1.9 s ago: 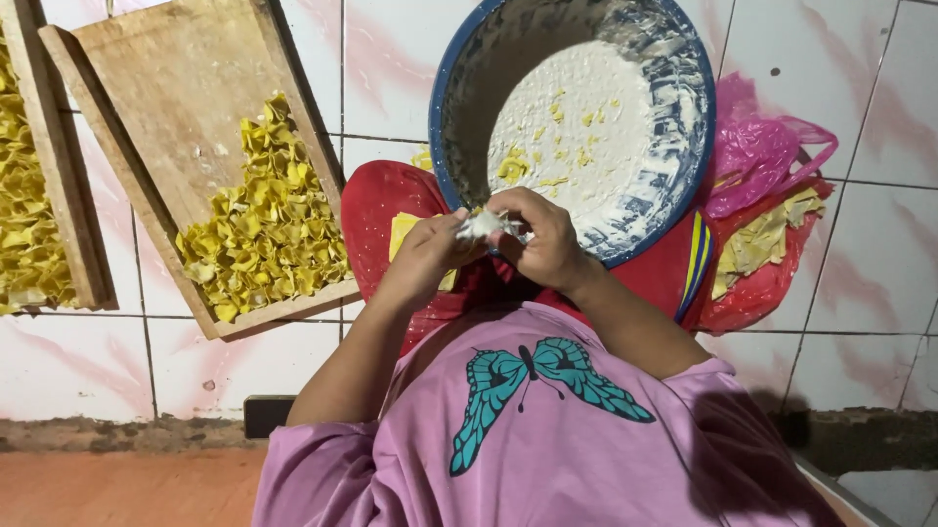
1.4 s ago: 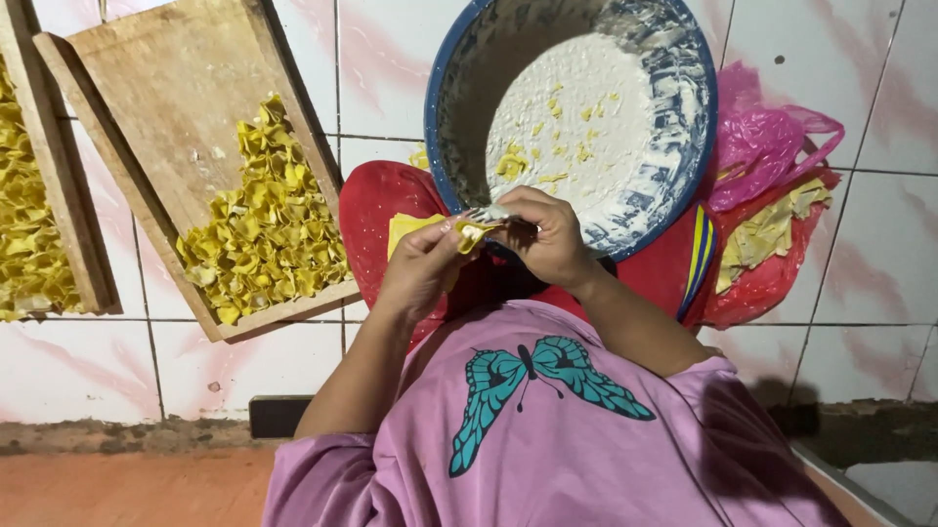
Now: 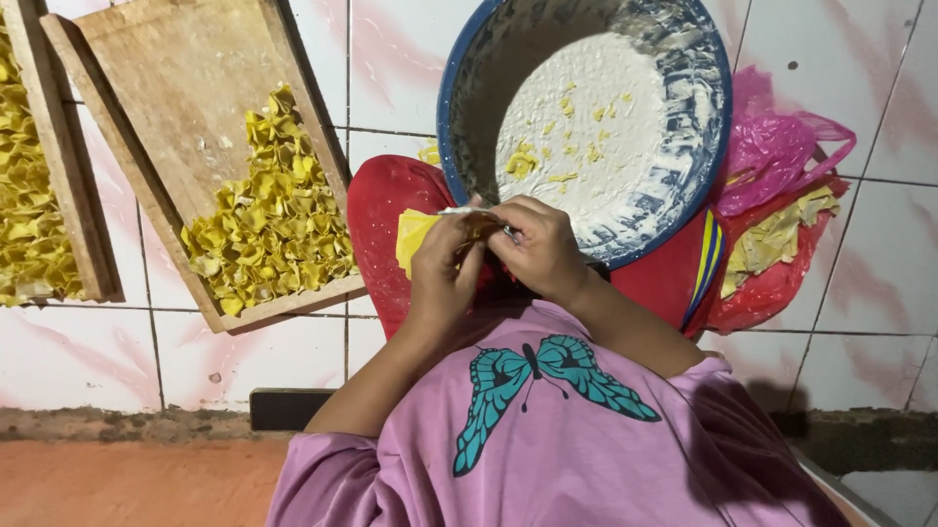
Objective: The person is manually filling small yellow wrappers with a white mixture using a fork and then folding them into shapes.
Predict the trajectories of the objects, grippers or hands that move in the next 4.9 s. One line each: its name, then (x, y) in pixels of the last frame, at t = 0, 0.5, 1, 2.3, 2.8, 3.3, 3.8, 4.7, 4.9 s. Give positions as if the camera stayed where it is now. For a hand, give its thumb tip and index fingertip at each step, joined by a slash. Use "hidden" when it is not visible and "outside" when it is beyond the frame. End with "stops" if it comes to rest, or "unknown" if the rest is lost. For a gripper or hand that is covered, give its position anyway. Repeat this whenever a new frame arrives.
metal fork: (478, 215) (529, 186) (534, 197) (516, 211) (487, 206) (481, 206) (485, 191) (476, 224) (485, 221)
yellow dumpling wrapper: (478, 228) (245, 205) (208, 202) hidden hidden hidden hidden hidden hidden
yellow dumpling wrapper: hidden (431, 239) (431, 239) (433, 230) (466, 231) (453, 234) (446, 230) (447, 215) (422, 206)
left hand: (484, 238)/(490, 226) (257, 207)/(250, 202) (216, 204)/(210, 210) (427, 242)/(429, 250) (462, 235)/(464, 240) (447, 240)/(447, 248) (414, 247)/(407, 249) (410, 210)/(434, 197) (380, 202)/(406, 187)
right hand: (495, 225)/(486, 214) (526, 214)/(525, 209) (530, 218)/(532, 220) (539, 221)/(534, 216) (466, 245)/(482, 226) (451, 246)/(471, 232) (464, 239)/(480, 214) (504, 230)/(492, 219) (521, 227)/(510, 218)

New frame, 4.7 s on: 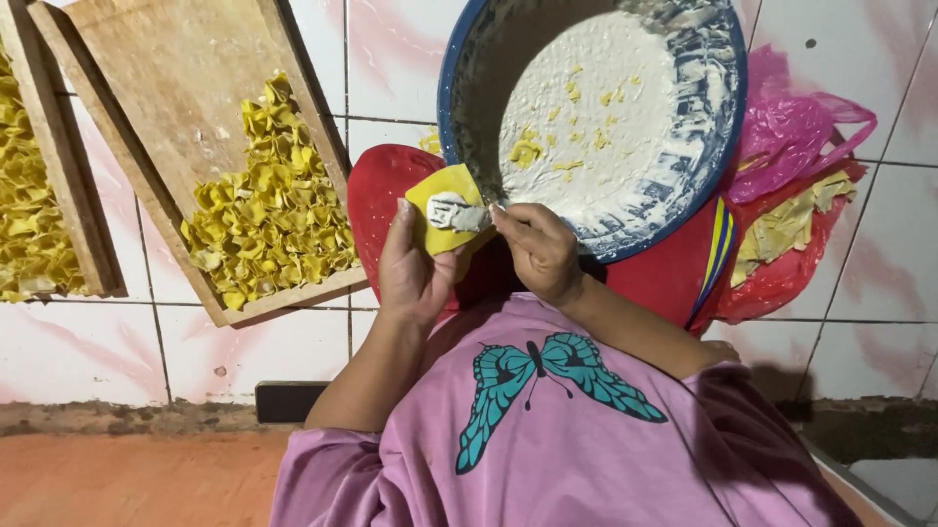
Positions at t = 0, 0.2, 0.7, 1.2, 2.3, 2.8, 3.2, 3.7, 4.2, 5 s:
metal fork: (475, 217) (485, 213) (480, 228) (502, 213) (504, 208) (457, 215) (524, 185) (552, 198) (546, 200) (531, 202)
yellow dumpling wrapper: (446, 206) (420, 198) (461, 205) (462, 216) (485, 219) (450, 225) (244, 169) hidden hidden hidden
yellow dumpling wrapper: hidden hidden hidden hidden hidden (450, 208) (450, 208) (450, 208) (470, 209) (450, 208)
left hand: (408, 202)/(432, 188) (376, 195)/(403, 179) (441, 196)/(474, 221) (446, 234)/(464, 213) (476, 231)/(473, 203) (446, 236)/(445, 220) (245, 174)/(231, 173) (252, 157)/(240, 153) (468, 239)/(466, 237) (432, 208)/(429, 190)
right hand: (504, 222)/(491, 211) (522, 219)/(510, 209) (481, 214)/(481, 210) (499, 212)/(494, 209) (482, 235)/(497, 218) (463, 226)/(458, 218) (512, 206)/(515, 211) (566, 216)/(559, 207) (562, 209)/(558, 209) (556, 217)/(546, 204)

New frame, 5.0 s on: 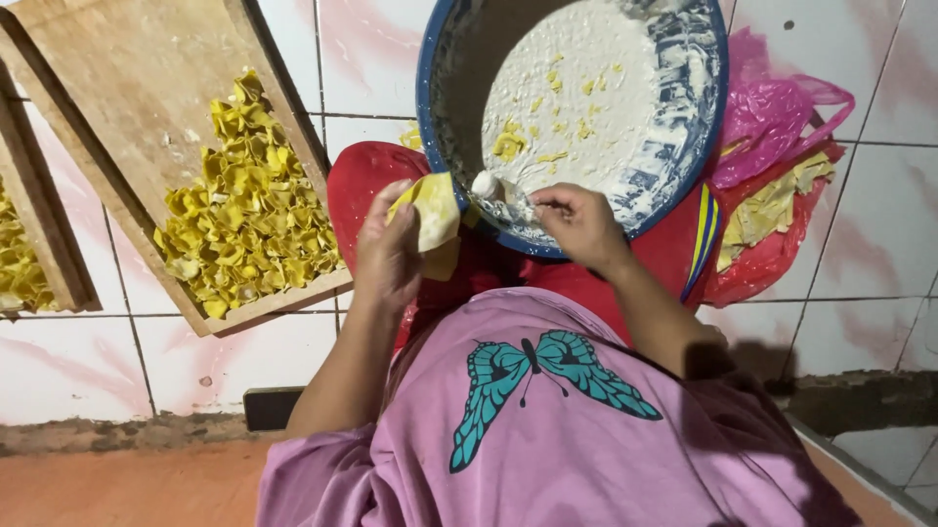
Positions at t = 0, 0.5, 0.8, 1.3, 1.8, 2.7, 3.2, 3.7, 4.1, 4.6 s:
metal fork: (513, 198) (479, 213) (499, 215) (469, 226) (469, 242) (485, 210) (451, 200) (550, 178) (531, 190) (526, 196)
yellow dumpling wrapper: (429, 209) (444, 207) (437, 203) (454, 242) (458, 228) (471, 222) (423, 229) (185, 130) hidden hidden
left hand: (411, 210)/(407, 191) (412, 197)/(435, 188) (386, 202)/(424, 194) (441, 201)/(471, 222) (469, 237)/(468, 219) (470, 232)/(468, 212) (427, 232)/(422, 214) (199, 133)/(186, 139) (238, 135)/(222, 122) (442, 279)/(443, 276)
right hand: (538, 212)/(528, 200) (516, 223)/(502, 214) (500, 234)/(508, 214) (468, 225)/(469, 218) (482, 231)/(469, 229) (478, 240)/(488, 228) (455, 226)/(462, 224) (546, 206)/(544, 202) (554, 203)/(544, 194) (550, 208)/(539, 208)

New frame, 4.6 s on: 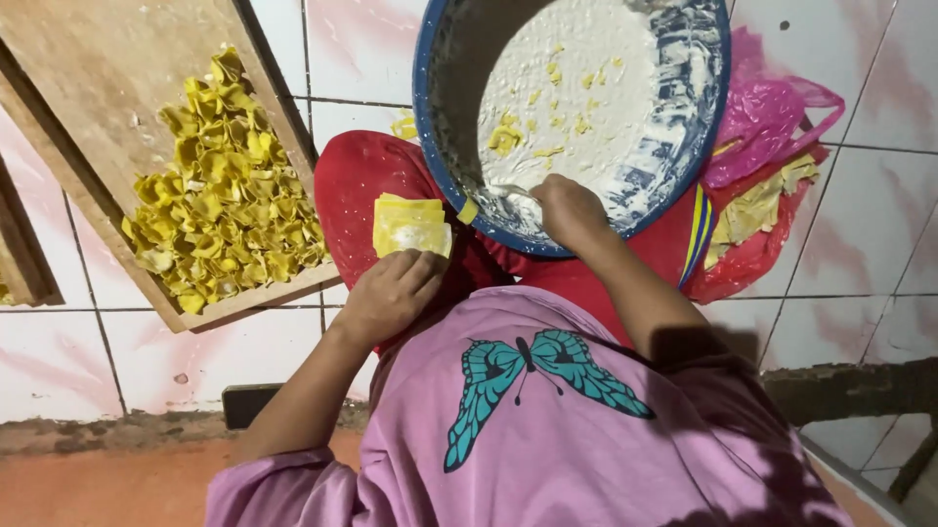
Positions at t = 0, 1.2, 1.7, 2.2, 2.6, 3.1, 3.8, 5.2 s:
metal fork: (520, 192) (464, 207) (476, 211) (491, 202) (476, 191) (447, 182) (445, 189) (428, 247)
yellow dumpling wrapper: (412, 230) (438, 211) (408, 201) (360, 189) (357, 193) (405, 180) (403, 177) (409, 183)
small yellow wrapper scrap: (467, 211) (467, 211) (467, 211) (467, 211) (466, 211) (428, 204) hidden hidden
left hand: (437, 279)/(437, 275) (403, 199)/(426, 198) (370, 194)/(391, 189) (312, 195)/(336, 182) (311, 196)/(338, 179) (365, 180)/(395, 160) (376, 183)/(396, 163) (374, 188)/(392, 176)
right hand: (545, 205)/(533, 205) (490, 217)/(483, 214) (503, 223)/(493, 220) (491, 220)/(496, 205) (470, 212)/(479, 207) (430, 197)/(441, 194) (415, 203)/(422, 192) (457, 207)/(424, 209)

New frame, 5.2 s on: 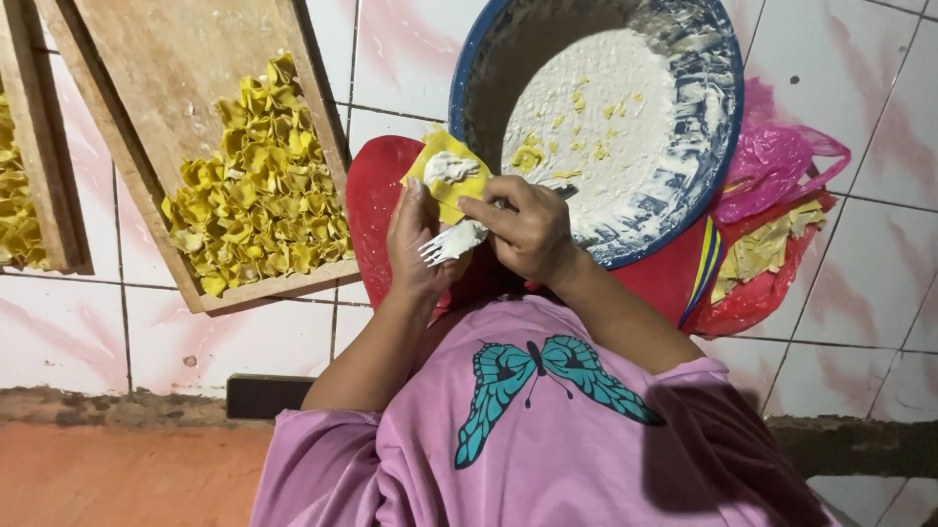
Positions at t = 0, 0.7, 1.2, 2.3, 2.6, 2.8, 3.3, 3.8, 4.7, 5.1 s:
metal fork: (459, 239) (520, 211) (499, 230) (527, 208) (527, 225) (518, 239) (516, 251) (556, 211) (544, 219) (503, 223)
yellow dumpling wrapper: (448, 176) (467, 190) (475, 206) (469, 213) (479, 222) (475, 234) (479, 237) (493, 233) (478, 220) (471, 217)
left hand: (411, 183)/(429, 174) (464, 215)/(460, 181) (475, 225)/(497, 199) (439, 228)/(451, 206) (467, 228)/(466, 212) (472, 234)/(461, 209) (476, 244)/(481, 221) (480, 242)/(481, 220) (478, 226)/(473, 210) (473, 222)/(470, 212)
right hand: (489, 205)/(458, 202) (507, 207)/(502, 179) (487, 216)/(487, 210) (503, 205)/(495, 200) (492, 216)/(492, 213) (483, 228)/(485, 225) (481, 239)/(480, 226) (517, 224)/(519, 228) (516, 229)/(518, 200) (491, 212)/(490, 205)

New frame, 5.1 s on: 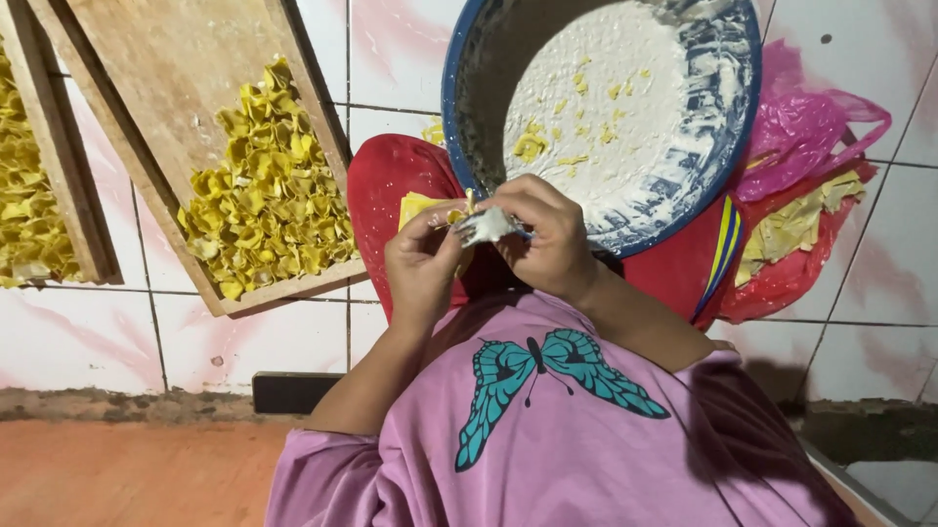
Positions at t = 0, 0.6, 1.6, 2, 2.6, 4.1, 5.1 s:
metal fork: (491, 225) (510, 196) (567, 186) (558, 195) (562, 198) (475, 180) (497, 174)
yellow dumpling wrapper: (460, 220) (477, 229) (217, 130) hidden hidden hidden hidden
yellow dumpling wrapper: (419, 209) (419, 209) (419, 209) (419, 209) (428, 218) (412, 173) (439, 147)
left hand: (465, 224)/(461, 214) (472, 248)/(478, 240) (223, 143)/(226, 143) (372, 204)/(374, 213) (456, 254)/(457, 246) (393, 179)/(401, 162) (387, 149)/(424, 139)
right hand: (478, 214)/(477, 207) (484, 220)/(483, 195) (551, 206)/(551, 192) (582, 209)/(571, 199) (587, 213)/(580, 212) (498, 197)/(494, 186) (539, 207)/(531, 198)

